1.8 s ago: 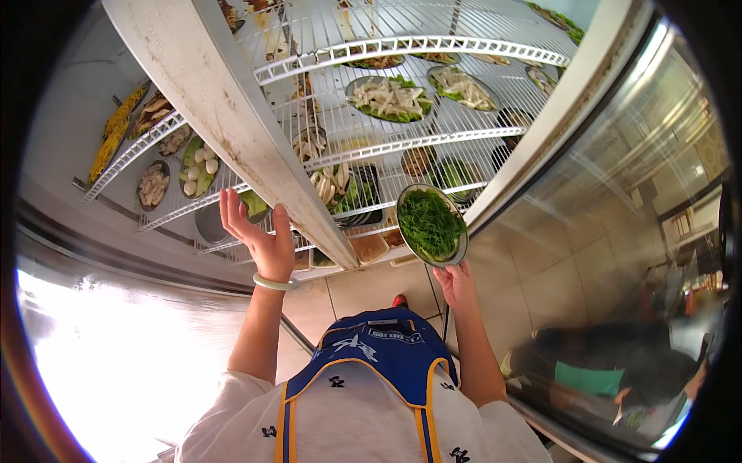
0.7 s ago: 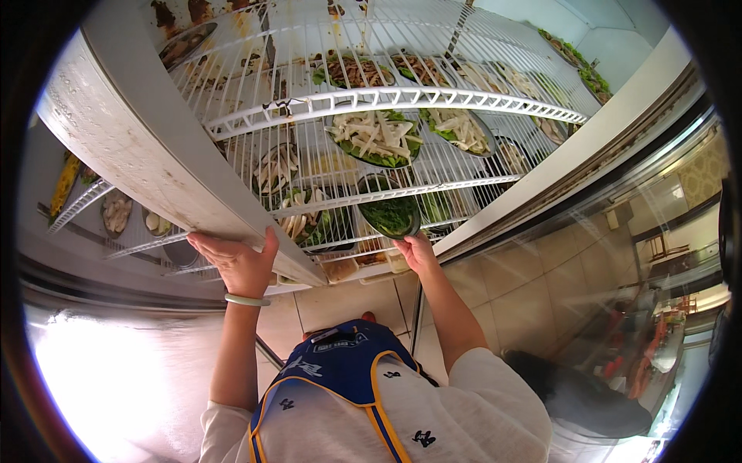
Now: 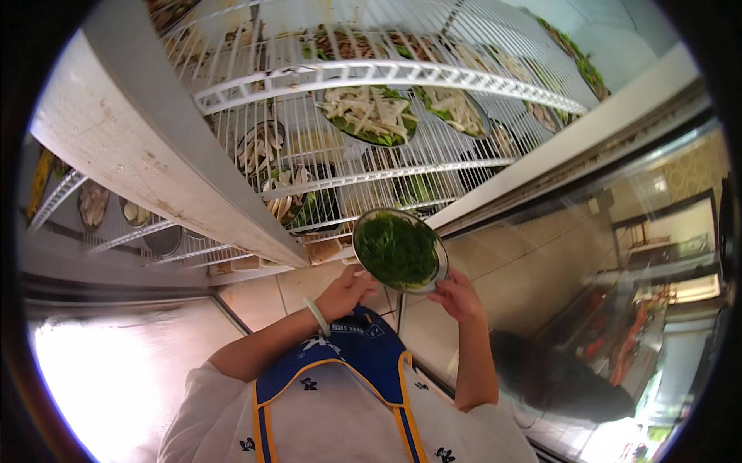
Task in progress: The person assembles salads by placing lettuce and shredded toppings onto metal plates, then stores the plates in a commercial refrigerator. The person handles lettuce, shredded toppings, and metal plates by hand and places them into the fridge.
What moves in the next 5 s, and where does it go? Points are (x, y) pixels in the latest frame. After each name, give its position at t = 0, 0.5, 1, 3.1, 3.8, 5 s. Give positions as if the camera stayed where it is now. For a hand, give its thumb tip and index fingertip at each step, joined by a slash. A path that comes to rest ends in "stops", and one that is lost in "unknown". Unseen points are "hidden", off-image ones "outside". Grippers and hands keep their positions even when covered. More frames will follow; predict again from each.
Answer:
metal plate of green seaweed: (400, 250) (462, 237) (494, 121) hidden (511, 108) (511, 108)
metal plate of long white mushrooms on lettuce: (286, 194) (286, 194) hidden (278, 200) hidden (363, 294)
left hand: (367, 275)/(366, 270) (418, 232)/(418, 242) (468, 100)/(472, 106) (258, 230)/(261, 230) (260, 264)/(260, 261) (329, 272)/(353, 273)
right hand: (439, 282)/(433, 269) (496, 309)/(491, 286) (496, 327)/(485, 308) (319, 185)/(318, 183) (358, 193)/(358, 188) (408, 299)/(402, 290)

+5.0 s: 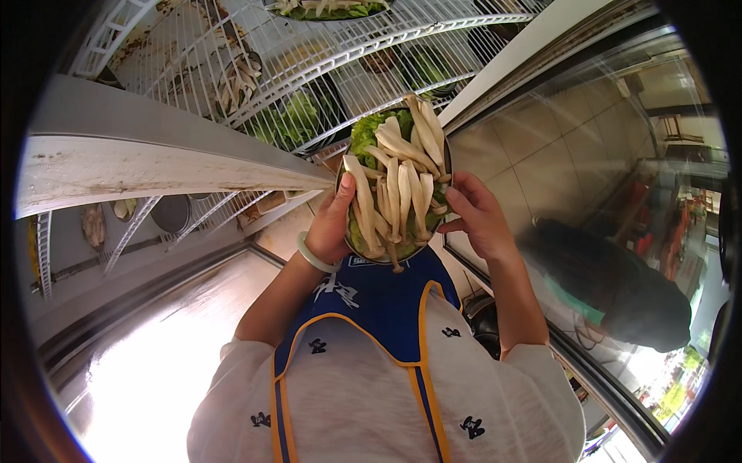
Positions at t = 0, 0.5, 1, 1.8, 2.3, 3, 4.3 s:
metal plate of long white mushrooms on lettuce: (394, 191) (390, 183) (325, 251) (315, 267) (310, 247) (330, 266) (297, 286)
metal plate of long white mushrooms on lettuce: (238, 83) (238, 83) (238, 83) (242, 65) (336, 81) (452, 253) (241, 143)
left hand: (345, 173)/(378, 169) (339, 181)/(369, 175) (290, 256)/(315, 249) (291, 287)/(308, 274) (268, 259)/(296, 243) (287, 263)/(319, 249) (262, 293)/(288, 269)
right hand: (451, 187)/(441, 177) (434, 139)/(423, 140) (287, 91)/(286, 97) (286, 54)/(282, 59) (374, 85)/(375, 89) (505, 263)/(497, 259) (340, 98)/(335, 94)

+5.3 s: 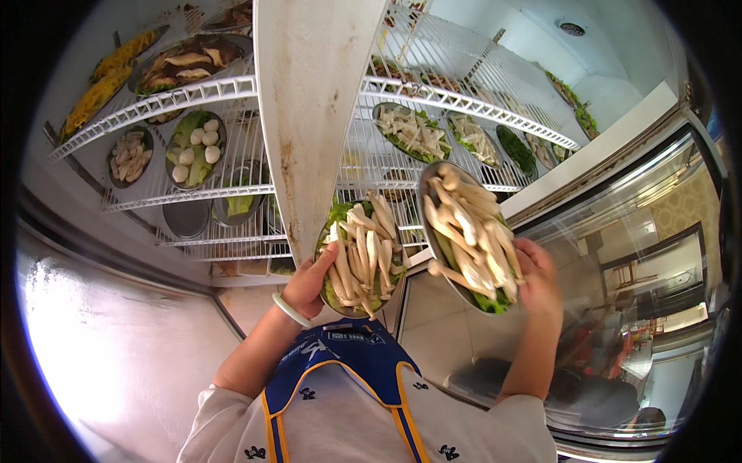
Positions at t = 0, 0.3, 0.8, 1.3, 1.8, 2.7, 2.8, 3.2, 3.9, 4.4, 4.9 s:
metal plate of long white mushrooms on lettuce: (361, 257) (368, 259) (354, 232) (406, 193) (398, 206) (424, 223) (429, 231) (521, 207) (480, 8) (465, 8) (473, 18)
metal plate of long white mushrooms on lettuce: (470, 237) (544, 204) (472, 54) (384, 24) (346, 13) outside stops
left hand: (334, 245)/(351, 247) (355, 232)/(377, 243) (370, 209)/(388, 217) (382, 179)/(393, 186) (376, 183)/(386, 184) (415, 200)/(426, 203) (418, 208)/(432, 213) (390, 256)/(414, 245) (104, 87)/(126, 95) (101, 96)/(102, 93) (164, 17)/(150, 32)
right hand: (518, 250)/(511, 241) (583, 231)/(567, 220) (510, 78)/(500, 76) (417, 30)/(414, 33) (391, 5)/(389, 10) (478, 256)/(457, 243) (478, 265)/(462, 250) (567, 240)/(546, 222) (477, 36)/(466, 38) (467, 34)/(457, 36) (483, 36)/(472, 40)

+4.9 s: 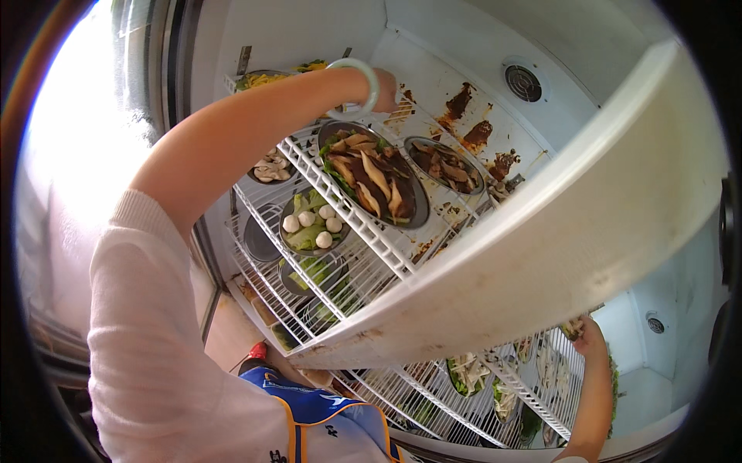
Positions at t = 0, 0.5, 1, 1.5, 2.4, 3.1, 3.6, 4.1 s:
metal plate of long white mushrooms on lettuce: (573, 325) (563, 290) stops
metal plate of sliced brown mushrooms on lettuce: (372, 174) (372, 174) (372, 174) (372, 174) (400, 168) (392, 166) (422, 187) (422, 187)
metal plate of dark sliced mushrooms: (444, 164) (444, 164) (444, 180) (441, 156) (442, 157) (438, 146) (472, 154) hidden
left hand: (389, 106)/(372, 106) (415, 146)/(409, 142) (410, 146)/(407, 142) (437, 124)/(430, 121) (389, 114)/(385, 112) (422, 107)/(405, 99) (487, 60)/(485, 52) (426, 50)/(430, 59)
right hand: (581, 311)/(571, 309) (583, 321)/(574, 321) (605, 319)/(605, 316) (474, 243)/(464, 253) (455, 205)/(452, 218) (465, 203)/(459, 217) (571, 307)/(573, 310) (549, 327)/(549, 324)

